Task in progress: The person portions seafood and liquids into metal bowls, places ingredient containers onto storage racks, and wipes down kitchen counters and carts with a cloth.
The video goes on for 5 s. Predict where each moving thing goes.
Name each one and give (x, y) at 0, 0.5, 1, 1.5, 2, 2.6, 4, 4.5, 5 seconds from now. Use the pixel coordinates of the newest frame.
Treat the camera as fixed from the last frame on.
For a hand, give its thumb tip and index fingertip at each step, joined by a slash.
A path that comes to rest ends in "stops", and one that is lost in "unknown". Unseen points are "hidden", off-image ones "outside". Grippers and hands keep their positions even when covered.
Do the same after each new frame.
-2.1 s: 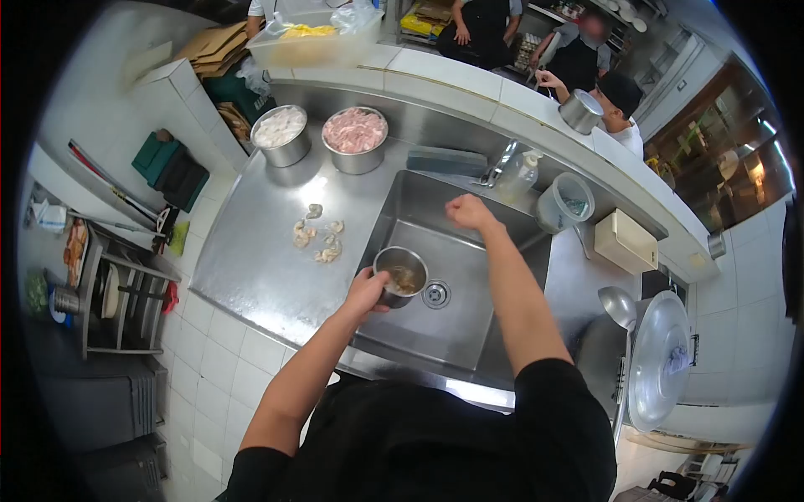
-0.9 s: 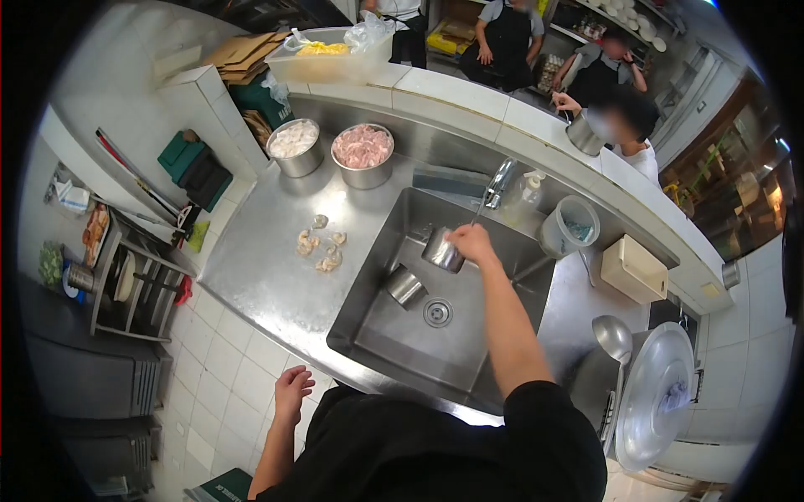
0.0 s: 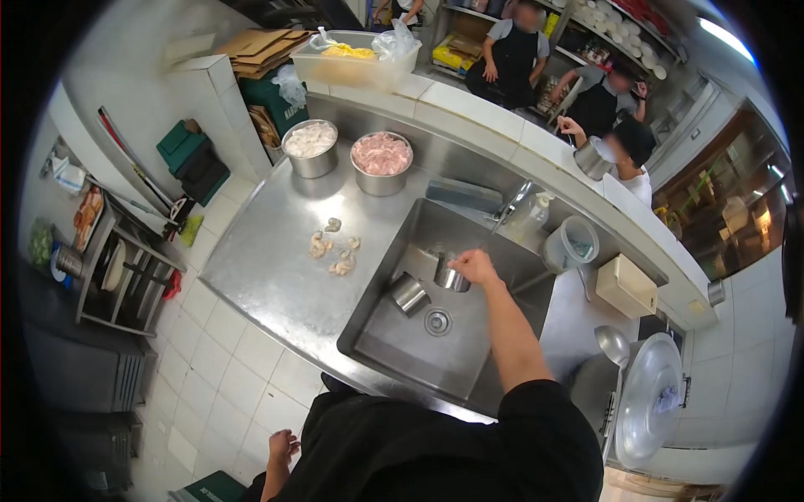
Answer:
steel portion container: (452, 274) (447, 265) (457, 244) (457, 268) (456, 275) (488, 212) (458, 253) (464, 212) (463, 270)
left hand: (288, 430)/(290, 429) (292, 426)/(294, 424) (293, 434)/(295, 433) (292, 423)/(293, 421) (293, 437)/(297, 437) (296, 440)/(301, 450) (299, 434)/(302, 436) stops
right hand: (451, 264)/(460, 268) (447, 254)/(457, 255) (473, 223)/(471, 238) (462, 247)/(470, 253) (456, 240)/(465, 251) (503, 212)/(492, 203) (450, 264)/(461, 263) (479, 202)/(472, 211) (460, 270)/(468, 274)

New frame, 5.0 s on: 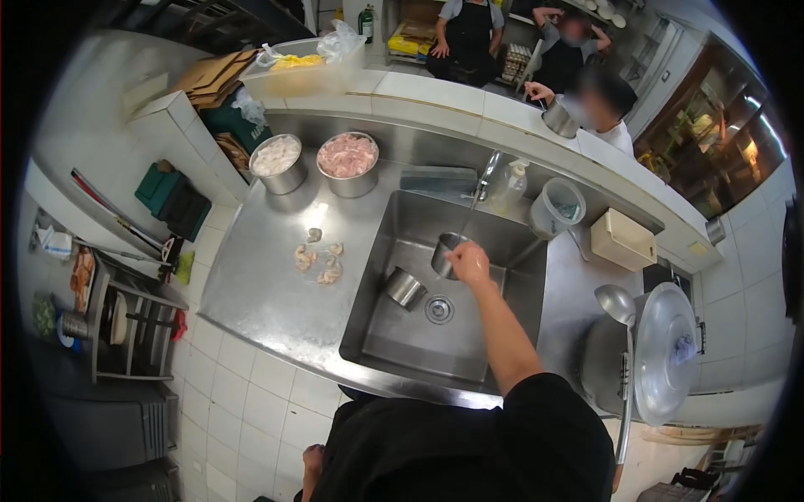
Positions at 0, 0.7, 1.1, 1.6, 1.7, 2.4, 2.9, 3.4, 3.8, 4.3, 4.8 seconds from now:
steel portion container: (448, 255) (443, 228) (442, 228) (439, 293) (449, 293) (176, 318) (137, 371) (124, 393) (140, 450) (138, 495) hidden
left hand: (322, 445)/(321, 445) (322, 449)/(322, 450) (319, 446)/(318, 444) (326, 454)/(328, 458) (323, 452)/(325, 454) (267, 486)/(275, 490) (269, 493)/(276, 492) (186, 498)/(192, 497) outside outside outside
right hand: (445, 255)/(455, 258) (456, 206)/(455, 221) (449, 202)/(461, 199) (450, 271)/(442, 274) (464, 285)/(448, 285) (170, 305)/(181, 309) (219, 397)/(224, 384) (127, 396)/(124, 391) (142, 451)/(140, 445) (145, 472)/(145, 468) unknown

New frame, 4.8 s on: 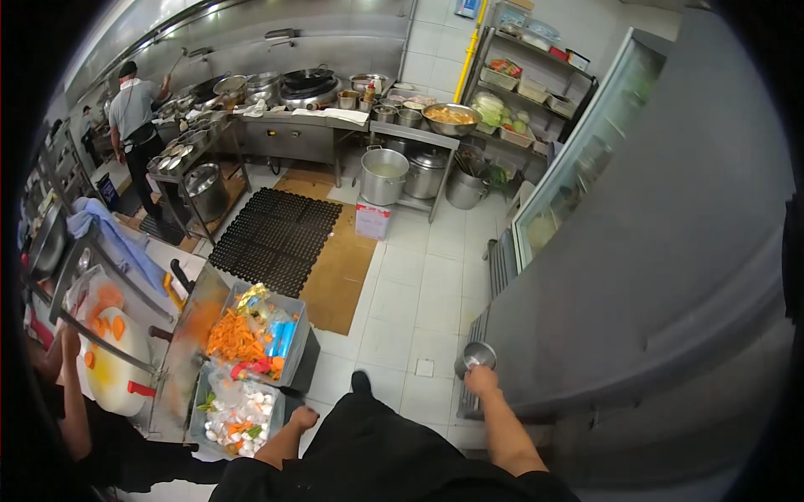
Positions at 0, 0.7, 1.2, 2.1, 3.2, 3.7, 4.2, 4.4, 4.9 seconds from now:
steel portion container: (476, 360) (463, 241) (454, 186) (394, 124) (404, 93) (403, 94) stops
left hand: (319, 415)/(316, 416) (375, 246)/(371, 249) (411, 199)/(408, 204) (392, 123)/(387, 126) (403, 91)/(400, 96) stops
right hand: (468, 373)/(470, 371) (473, 334)/(478, 337) (456, 192)/(457, 193) (403, 99)/(400, 97) (391, 92)/(388, 92) (401, 85)/(397, 86) (387, 105)/(385, 106) (389, 100)/(387, 99) (401, 91)/(396, 90)

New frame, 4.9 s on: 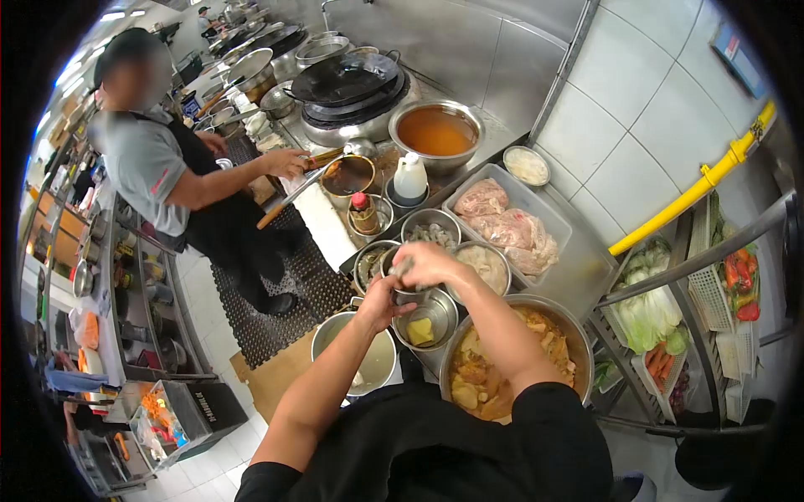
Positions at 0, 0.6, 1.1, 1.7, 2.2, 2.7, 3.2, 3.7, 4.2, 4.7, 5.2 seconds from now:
steel portion container: (402, 272) (387, 298) (405, 282) (389, 285) (377, 306) (398, 277) (388, 284) (370, 301) (376, 296) (399, 276) (393, 268)
handful of raw shrimp: hidden (423, 245) (439, 216) hidden hidden hidden hidden hidden hidden hidden hidden
left hand: (398, 285)/(404, 275) (374, 315)/(373, 291) (393, 295)/(394, 280) (378, 301)/(376, 275) (365, 325)/(362, 298) (389, 292)/(386, 272) (375, 300)/(374, 277) (357, 316)/(353, 294) (363, 312)/(355, 290) (389, 289)/(385, 269) (393, 282)/(391, 261)
right hand: (407, 274)/(398, 259) (425, 242)/(424, 237) (435, 217)/(435, 205) (407, 241)/(400, 237) (418, 241)/(413, 231) (417, 199)/(413, 216) (421, 233)/(425, 221) (401, 233)/(402, 235) (426, 242)/(428, 238) (437, 209)/(442, 203) (396, 273)/(385, 264)

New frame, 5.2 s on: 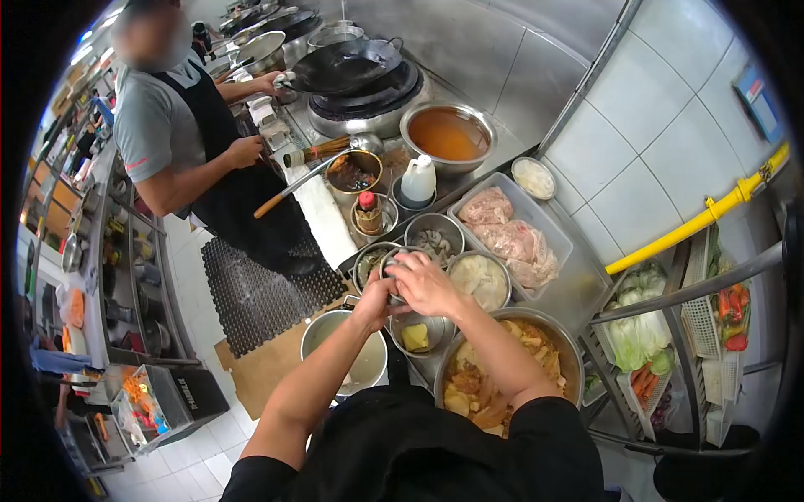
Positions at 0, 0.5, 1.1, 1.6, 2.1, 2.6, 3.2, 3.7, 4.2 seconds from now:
steel portion container: (397, 274) (381, 297) (382, 301) (382, 299) (412, 269) (403, 271) (389, 276) (382, 289) (387, 286)
handful of raw shrimp: hidden hidden (428, 250) (430, 249) (434, 233) hidden hidden hidden hidden
left hand: (397, 289)/(395, 266) (366, 314)/(366, 285) (366, 320)/(366, 294) (367, 317)/(366, 291) (401, 281)/(397, 259) (403, 271)/(400, 255) (373, 292)/(374, 261) (363, 307)/(363, 276) (370, 303)/(369, 274)
right hand: (401, 281)/(391, 270) (409, 242)/(416, 235) (422, 239)/(427, 226) (419, 247)/(417, 242) (436, 220)/(437, 210) (401, 267)/(402, 258) (425, 222)/(426, 228) (419, 253)/(427, 251) (410, 240)/(409, 249)

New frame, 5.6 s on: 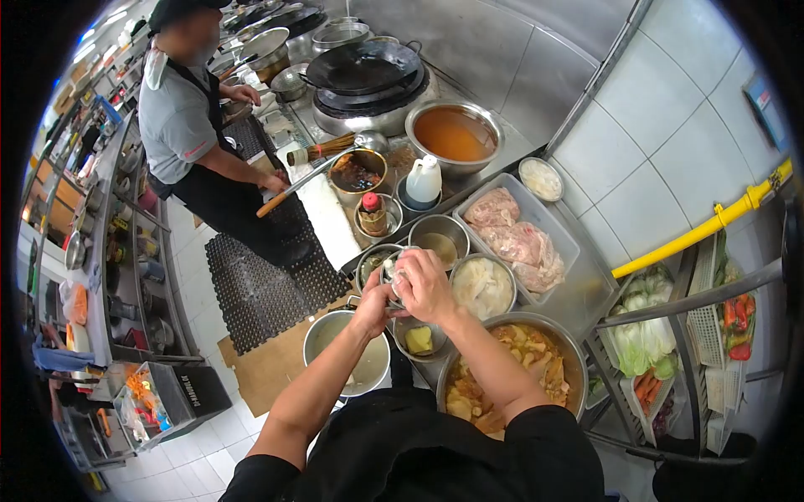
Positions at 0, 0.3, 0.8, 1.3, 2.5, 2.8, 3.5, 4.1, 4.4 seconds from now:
steel portion container: (396, 279) (395, 281) (383, 285) (369, 302) (380, 308) (364, 321) (339, 358) (340, 362) (325, 374)
left hand: (395, 292)/(394, 266) (393, 292)/(393, 268) (378, 299)/(381, 273) (354, 312)/(356, 287) (363, 319)/(366, 293) (348, 334)/(351, 306) (325, 372)/(322, 344) (325, 377)/(323, 347) (312, 390)/(309, 360)
right hand: (402, 277)/(403, 267) (397, 282)/(398, 266) (387, 277)/(382, 259) (437, 262)/(436, 257) (417, 251)/(410, 244) (467, 239)/(473, 236) (462, 240)/(470, 241) (460, 234)/(466, 237) (466, 227)/(471, 230)

